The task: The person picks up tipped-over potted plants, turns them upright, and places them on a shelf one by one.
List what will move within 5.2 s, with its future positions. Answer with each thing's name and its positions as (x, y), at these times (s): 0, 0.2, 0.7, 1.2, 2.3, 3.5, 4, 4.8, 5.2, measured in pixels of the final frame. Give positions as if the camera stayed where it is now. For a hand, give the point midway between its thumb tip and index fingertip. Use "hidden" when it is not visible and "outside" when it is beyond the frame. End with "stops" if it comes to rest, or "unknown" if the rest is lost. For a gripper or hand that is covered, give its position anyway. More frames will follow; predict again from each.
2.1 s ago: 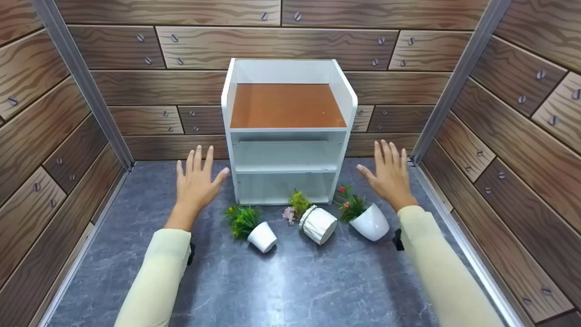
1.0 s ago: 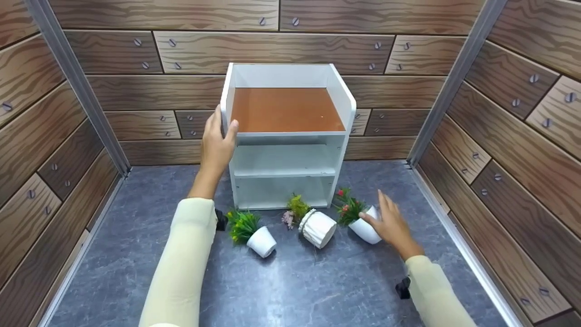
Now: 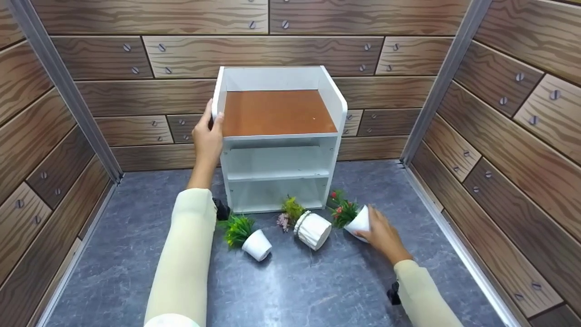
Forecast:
red-pink flower plant in smooth round white pot: (357, 221) (357, 220) (358, 219) (367, 222) (367, 225) (337, 161) (324, 126) (317, 108) (315, 102)
right hand: (368, 221) (369, 221) (370, 222) (380, 229) (376, 230) (347, 171) (335, 137) (329, 119) (329, 114)

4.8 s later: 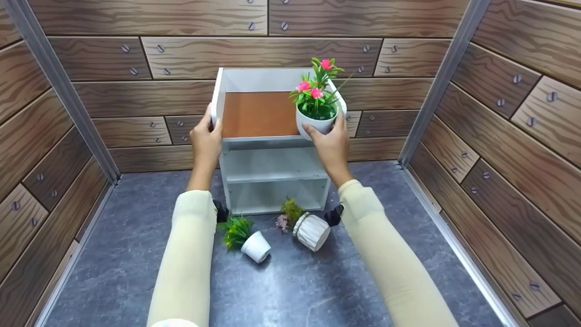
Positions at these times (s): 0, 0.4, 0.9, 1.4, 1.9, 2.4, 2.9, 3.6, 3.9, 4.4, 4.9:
right hand: (329, 120) (329, 115) (329, 112) (327, 110) (323, 120) (331, 138) (328, 176) (319, 216) (318, 222) (318, 227) (320, 227)

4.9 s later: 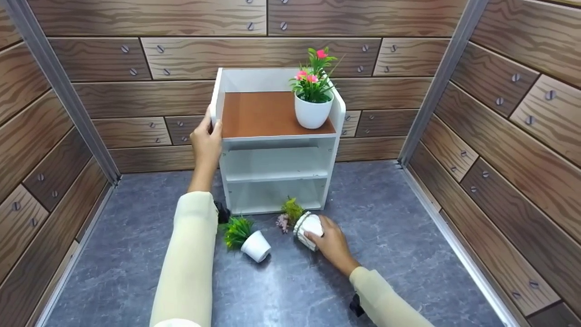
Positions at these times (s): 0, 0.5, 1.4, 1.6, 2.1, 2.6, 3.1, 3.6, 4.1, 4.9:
pink and yellow flower plant in ribbed white pot: (306, 227) (312, 225) (321, 229) (325, 231) (322, 232) (315, 228) stops
right hand: (320, 226) (329, 226) (340, 237) (342, 240) (338, 242) (328, 238) (327, 240) (328, 229) (324, 229) (323, 230)

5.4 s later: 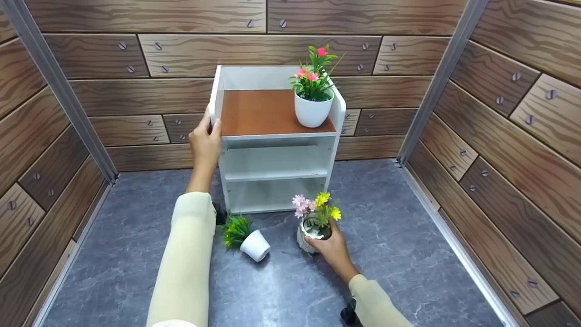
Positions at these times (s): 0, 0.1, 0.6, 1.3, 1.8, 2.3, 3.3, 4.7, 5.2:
pink and yellow flower plant in ribbed white pot: (315, 227) (315, 225) (307, 204) (292, 154) (278, 125) (268, 112) (267, 103) (272, 100) (277, 99)
right hand: (323, 229) (322, 227) (317, 207) (302, 163) (289, 134) (281, 121) (279, 110) (282, 112) (287, 113)

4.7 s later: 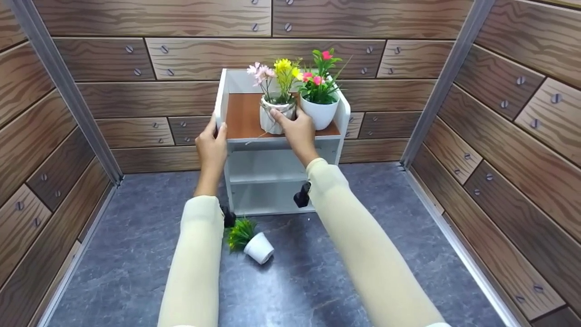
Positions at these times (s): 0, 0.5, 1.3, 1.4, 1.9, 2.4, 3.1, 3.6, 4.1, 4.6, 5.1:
right hand: (287, 115) (292, 115) (299, 129) (301, 130) (288, 166) (276, 199) (271, 226) (271, 239) (267, 244) (267, 247) (275, 247)

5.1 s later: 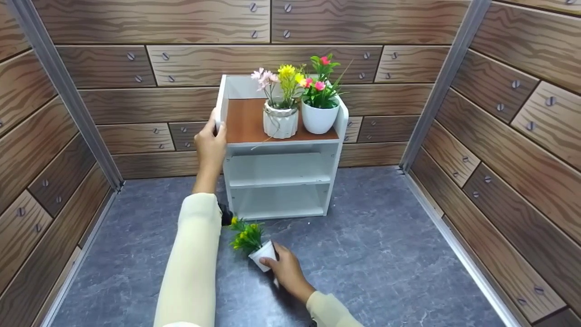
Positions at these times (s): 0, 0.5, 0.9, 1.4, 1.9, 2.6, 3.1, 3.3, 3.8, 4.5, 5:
leafy yellow flower plant in small white pot: (256, 247) (264, 249) (270, 248) (271, 247) (271, 246) (274, 241) (274, 222) (271, 208) (260, 168) (246, 128) (239, 118)
right hand: (275, 251) (284, 256) (286, 258) (282, 255) (283, 252) (287, 246) (287, 229) (284, 217) (273, 180) (259, 141) (255, 131)

